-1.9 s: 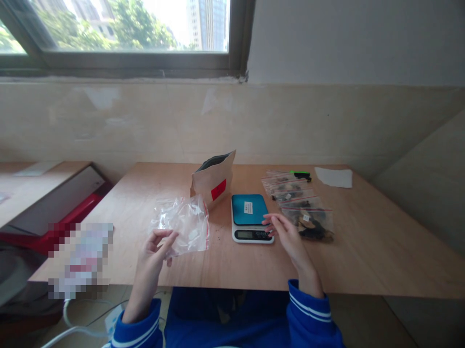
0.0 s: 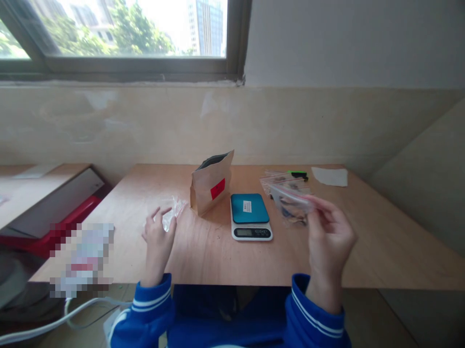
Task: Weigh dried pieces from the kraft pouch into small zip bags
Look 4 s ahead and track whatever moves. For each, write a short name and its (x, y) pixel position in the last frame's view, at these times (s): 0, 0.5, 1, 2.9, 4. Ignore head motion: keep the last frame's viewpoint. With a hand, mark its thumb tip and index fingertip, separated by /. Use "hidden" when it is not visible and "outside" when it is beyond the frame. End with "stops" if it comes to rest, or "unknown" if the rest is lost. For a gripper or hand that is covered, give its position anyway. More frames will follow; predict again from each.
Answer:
clear zip bag for dried pieces: (293, 204) (225, 240) (227, 235) (224, 229) (228, 236)
left hand: (174, 217)/(171, 211) (215, 229)/(221, 230) (224, 232)/(224, 237) unknown
right hand: (309, 206)/(307, 200) (239, 238)/(226, 242) (225, 242)/(226, 236) (252, 216)/(256, 209) (233, 242)/(221, 231)

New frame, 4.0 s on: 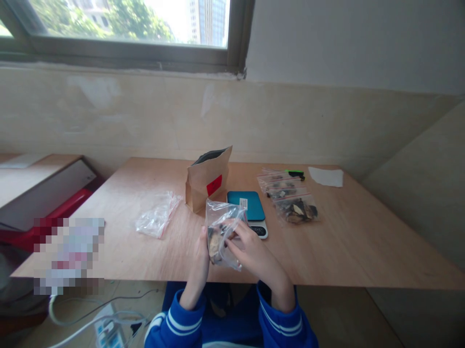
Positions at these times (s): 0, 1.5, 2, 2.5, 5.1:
clear zip bag for dried pieces: (223, 233) (216, 230) (212, 226) (210, 227) (205, 229)
pinch of dried pieces: (217, 240) (215, 155) hidden hidden hidden
pinch of dried pieces: hidden hidden hidden (206, 236) (217, 153)
left hand: (207, 225)/(219, 230) (198, 224)/(213, 233) (193, 222)/(210, 228) (194, 223)/(206, 225) (190, 224)/(202, 230)
right hand: (227, 239)/(216, 228) (212, 148)/(218, 152) (230, 180)/(222, 182) (215, 249)/(199, 236) (221, 159)/(213, 148)

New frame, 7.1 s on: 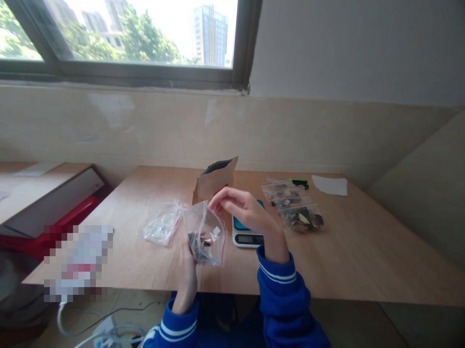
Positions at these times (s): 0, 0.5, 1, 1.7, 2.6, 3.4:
pinch of dried pieces: hidden hidden (205, 246) (209, 246) (214, 219) (220, 165)

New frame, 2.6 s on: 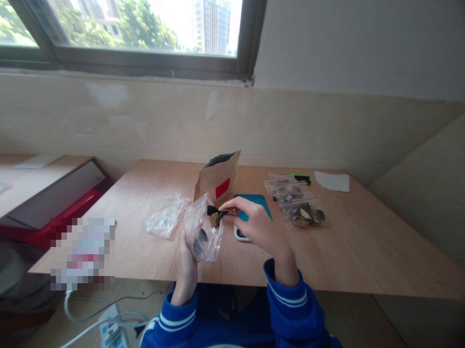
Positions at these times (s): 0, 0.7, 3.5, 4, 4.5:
clear zip bag for dried pieces: (203, 230) (200, 229) (215, 233) stops
pinch of dried pieces: (217, 213) (222, 158) hidden hidden hidden
right hand: (225, 214)/(220, 211) (231, 157)/(224, 157) (204, 255)/(195, 243) unknown

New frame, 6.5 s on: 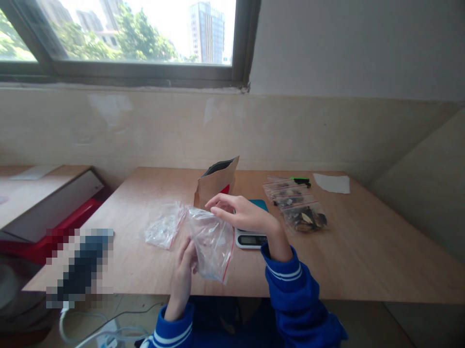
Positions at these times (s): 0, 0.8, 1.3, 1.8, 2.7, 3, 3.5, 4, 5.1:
clear zip bag for dried pieces: (211, 243) (214, 232) (169, 226) (163, 223) (164, 219) (167, 223) stops
clear zip bag for dried pieces: (306, 217) (306, 217) (306, 217) (306, 217) (338, 234) (358, 250) (227, 243) (229, 250) (239, 243)
left hand: (194, 240)/(195, 233) (183, 240)/(184, 231) (140, 243)/(137, 233) unknown
right hand: (210, 210)/(206, 212) (224, 198)/(225, 203) (267, 202)/(266, 200) (291, 221)/(296, 224) (320, 238)/(318, 234) (320, 231)/(316, 229) (228, 242)/(222, 238) (226, 249)/(219, 251) (239, 240)/(236, 244)

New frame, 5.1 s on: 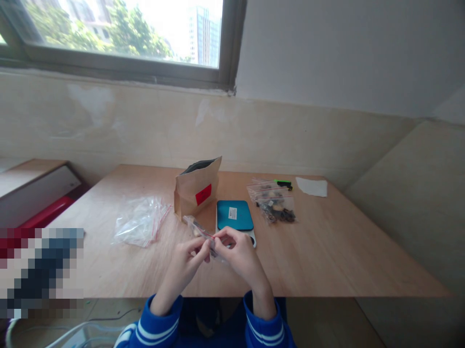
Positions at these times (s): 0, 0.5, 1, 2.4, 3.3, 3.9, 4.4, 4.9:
clear zip bag for dried pieces: (207, 240) (219, 232) (221, 237) (201, 234) (192, 234) (184, 228) (191, 229) (187, 233)
pinch of dried pieces: hidden hidden hidden (216, 228) (196, 167) hidden hidden hidden
pinch of dried pieces: hidden hidden hidden hidden hidden hidden (198, 234) (211, 166)
left hand: (210, 241)/(207, 261) (204, 245)/(204, 266) (198, 235)/(216, 231) (186, 234)/(199, 230) (178, 235)/(190, 231) (169, 234)/(186, 225) (172, 233)/(191, 225) (167, 233)/(186, 224)
right hand: (214, 239)/(212, 243) (238, 222)/(236, 224) (244, 222)/(241, 222) (220, 229)/(220, 214) (204, 166)/(191, 167) (192, 239)/(187, 239) (195, 241)/(187, 236) (211, 174)/(205, 163)

